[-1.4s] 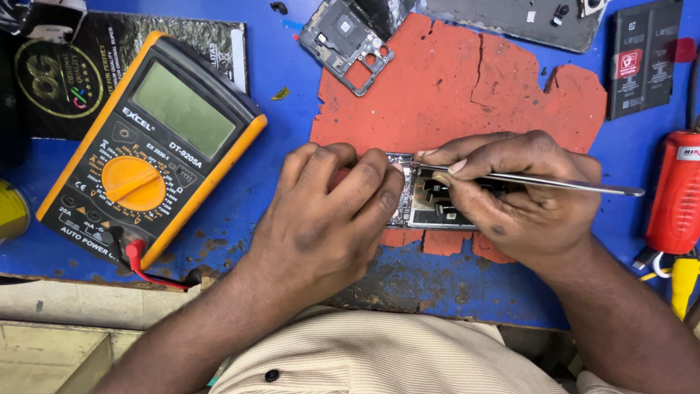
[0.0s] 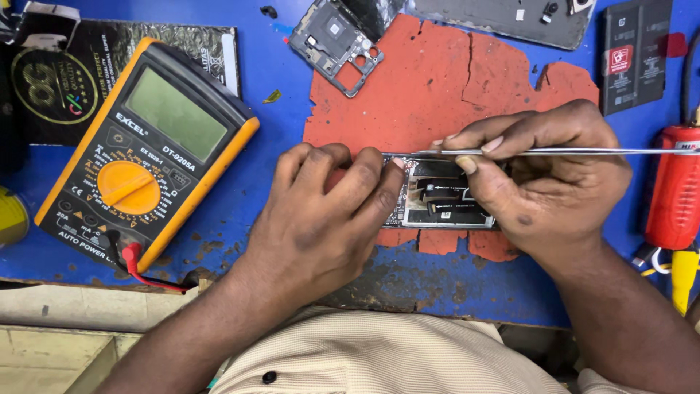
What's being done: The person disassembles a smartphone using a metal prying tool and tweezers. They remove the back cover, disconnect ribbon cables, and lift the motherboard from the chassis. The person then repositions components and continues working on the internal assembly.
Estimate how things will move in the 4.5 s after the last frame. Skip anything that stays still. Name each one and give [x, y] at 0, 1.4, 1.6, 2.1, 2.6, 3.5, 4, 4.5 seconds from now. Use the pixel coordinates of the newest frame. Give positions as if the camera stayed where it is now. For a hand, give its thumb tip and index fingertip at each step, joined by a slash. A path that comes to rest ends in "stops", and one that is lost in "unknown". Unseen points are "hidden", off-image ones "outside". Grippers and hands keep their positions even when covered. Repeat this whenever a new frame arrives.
metal tweezers: [552, 151] [534, 161] [536, 161] [535, 163] [536, 163] [536, 167] [533, 170] [538, 167]
right hand: [476, 159]/[517, 139] [464, 169]/[480, 157] [460, 167]/[475, 154] [461, 170]/[476, 158] [460, 169]/[476, 158] [459, 167]/[475, 160] [458, 170]/[472, 162] [460, 170]/[480, 159]

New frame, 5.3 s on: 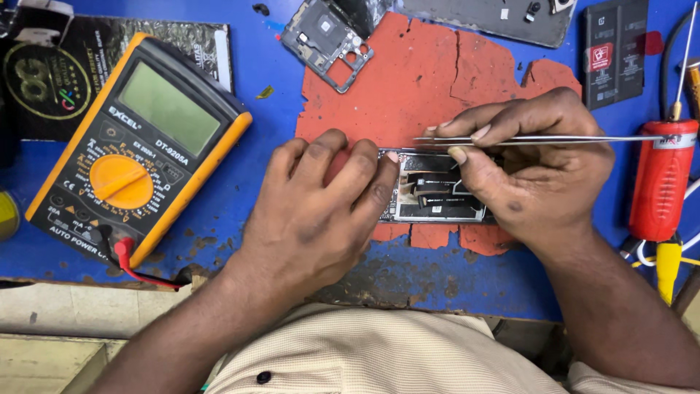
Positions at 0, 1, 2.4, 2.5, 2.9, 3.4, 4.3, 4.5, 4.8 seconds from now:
opened smartphone chassis: [411, 186] [412, 185] [425, 180] [426, 184] [424, 192] [518, 100] [469, 145] [472, 154] [467, 157]
metal tweezers: [541, 139] [468, 207] [468, 203] [473, 203] [481, 187] [646, 103] [598, 214] [537, 226] [540, 223]
left hand: [367, 221]/[384, 160] [372, 213]/[387, 169] [385, 215]/[401, 165] [391, 226]/[402, 154] [392, 237]/[416, 170] [496, 191]/outside [460, 140]/[462, 127] [462, 146]/[453, 139] [460, 152]/[437, 153]
right hand: [464, 149]/[499, 128] [460, 215]/[428, 179] [459, 201]/[435, 174] [474, 191]/[439, 173] [452, 212]/[447, 144] [523, 135]/[551, 97] [528, 151]/[553, 134] [493, 166]/[495, 140] [484, 164]/[492, 135]

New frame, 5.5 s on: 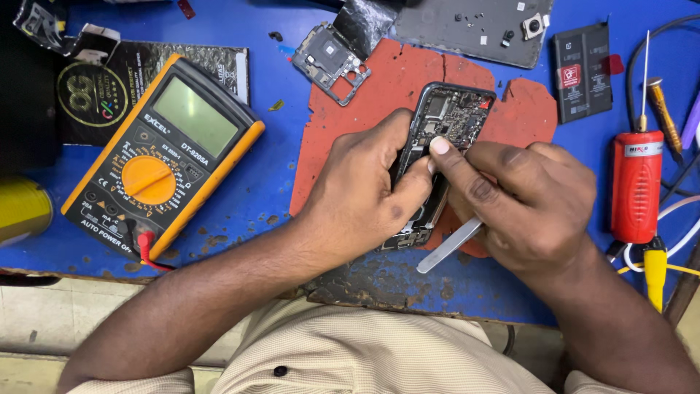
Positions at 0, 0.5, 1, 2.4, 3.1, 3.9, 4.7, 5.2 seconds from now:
opened smartphone chassis: [435, 164] [442, 162] [439, 166] [440, 166] [440, 163] [438, 165] [450, 159] [456, 160]
metal tweezers: [474, 225] [478, 225] [468, 226] [485, 222] [481, 218] [478, 217] [501, 224] [502, 240]
left hand: [427, 162]/[412, 159] [430, 160]/[425, 154] [431, 169]/[421, 156] [436, 172]/[419, 163] [434, 169]/[418, 157] [428, 172]/[414, 160] [431, 171]/[432, 156] [426, 173]/[434, 157]
right hand: [451, 175]/[439, 149] [452, 174]/[444, 144] [448, 176]/[442, 144] [452, 164]/[448, 138] [448, 165]/[449, 137] [443, 175]/[443, 142] [457, 174]/[460, 155] [446, 181]/[447, 171]

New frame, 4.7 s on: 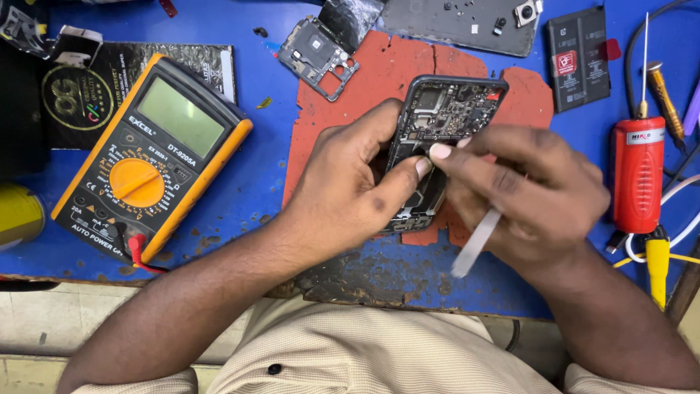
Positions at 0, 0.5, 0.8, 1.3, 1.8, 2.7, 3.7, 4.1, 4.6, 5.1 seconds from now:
opened smartphone chassis: [440, 151] [446, 152] [447, 152] [439, 156] [431, 159] [428, 152] [420, 155] [424, 158] [421, 159] [420, 151]
metal tweezers: [493, 217] [493, 233] [484, 240] [487, 215] [464, 214] [557, 193] [469, 216] [462, 222] [456, 223] [533, 216]
left hand: [421, 163]/[421, 148] [416, 165]/[423, 149] [419, 168]/[423, 149] [424, 168]/[423, 149] [425, 174]/[415, 153] [429, 167]/[430, 97] [420, 154]/[414, 115] [426, 162]/[417, 112] [424, 160]/[417, 116] [426, 153]/[429, 102]
right hand: [449, 166]/[449, 146] [436, 173]/[434, 164] [433, 201]/[430, 176] [453, 160]/[442, 139] [445, 175]/[437, 138] [491, 145]/[511, 108] [439, 162]/[424, 129] [443, 173]/[433, 136] [443, 177]/[432, 136] [483, 149]/[479, 128]

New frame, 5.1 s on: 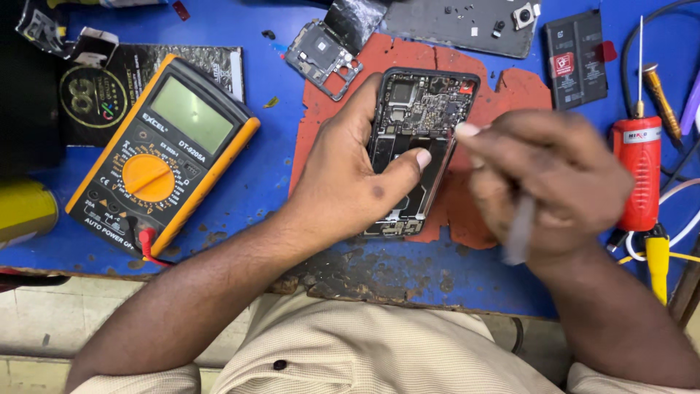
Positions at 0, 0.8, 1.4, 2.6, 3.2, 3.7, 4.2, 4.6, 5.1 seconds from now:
opened smartphone chassis: [418, 150] [417, 153] [416, 153] [399, 139] [410, 139] [407, 143] [406, 143] [405, 137] [415, 144]
metal tweezers: [526, 208] hidden hidden [608, 116] [510, 169] [499, 176] [500, 177] [502, 164] [505, 178]
left hand: [424, 152]/[425, 104] [425, 136]/[429, 106] [425, 135]/[426, 104] [412, 117]/[411, 79] [431, 144]/[419, 109] [429, 140]/[418, 123] [426, 142]/[414, 123] [425, 136]/[416, 98] [438, 149]/[420, 119]
right hand: [477, 147]/[472, 125] [516, 119]/[506, 111] [539, 99]/[527, 96] [541, 88]/[532, 85] [442, 172]/[454, 117] [435, 175]/[449, 121] [432, 174]/[448, 118] [436, 170]/[451, 107] [441, 169]/[459, 117]

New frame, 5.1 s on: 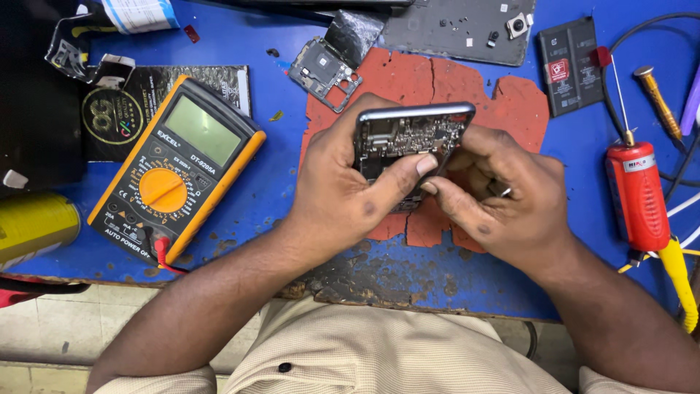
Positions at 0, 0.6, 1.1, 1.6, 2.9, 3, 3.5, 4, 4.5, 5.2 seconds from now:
opened smartphone chassis: [408, 156] [416, 162] [417, 162] [408, 152] [349, 120] [347, 119] [354, 126] [355, 124] [352, 123] [383, 162]
metal tweezers: [499, 188] [498, 196] [498, 197] [498, 198] [490, 163] [490, 168] [500, 180] stops
black phone battery with red label: [571, 67] [571, 67] [571, 67] [571, 67] [571, 67] [571, 67] [572, 76] [573, 80] [594, 66] [571, 92]
left hand: [428, 161]/[410, 133] [433, 173]/[420, 148] [433, 175]/[419, 150] [429, 167]/[409, 158] [363, 102]/[369, 61] [364, 97]/[370, 62] [352, 103]/[375, 65] [384, 121]/[382, 75] [377, 119]/[375, 72] [395, 157]/[384, 76]
right hand: [435, 180]/[449, 131] [439, 180]/[461, 137] [437, 182]/[458, 135] [436, 181]/[455, 132] [458, 172]/[484, 151] [465, 184]/[492, 158] [548, 110]/[593, 91] [561, 112]/[617, 68] [602, 94]/[609, 65] [518, 187]/[514, 166]

